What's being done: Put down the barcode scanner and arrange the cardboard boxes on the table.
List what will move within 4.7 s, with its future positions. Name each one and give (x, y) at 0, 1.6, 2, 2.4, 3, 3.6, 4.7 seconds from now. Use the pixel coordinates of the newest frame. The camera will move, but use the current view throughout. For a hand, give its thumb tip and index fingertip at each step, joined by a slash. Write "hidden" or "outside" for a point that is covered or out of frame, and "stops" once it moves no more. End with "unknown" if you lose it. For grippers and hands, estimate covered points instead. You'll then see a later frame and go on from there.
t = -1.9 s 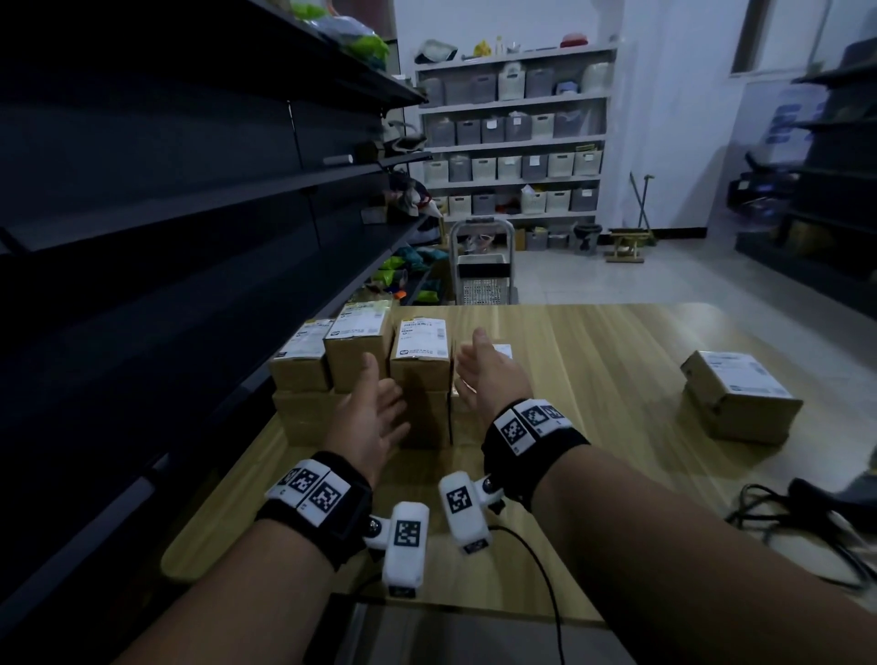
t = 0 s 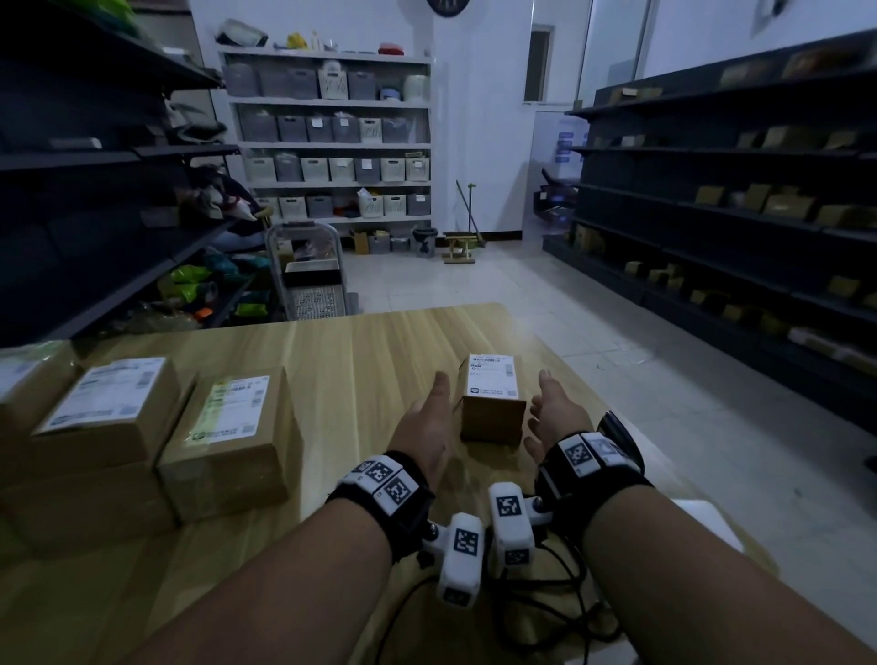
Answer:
black barcode scanner: (619, 439) (619, 439) (619, 439) (619, 439) (619, 439) (572, 446) (425, 429)
left hand: (441, 370)/(443, 396) (50, 416)/(123, 418) (158, 439)/(211, 436) (386, 453)/(389, 456) (567, 445)/(540, 438) (574, 497)/(557, 499) (451, 469)/(428, 475)
right hand: (536, 366)/(530, 403) (246, 366)/(258, 395) (379, 391)/(353, 407) (639, 385)/(590, 398) (680, 415)/(654, 444) (622, 410)/(602, 440) (465, 388)/(446, 418)

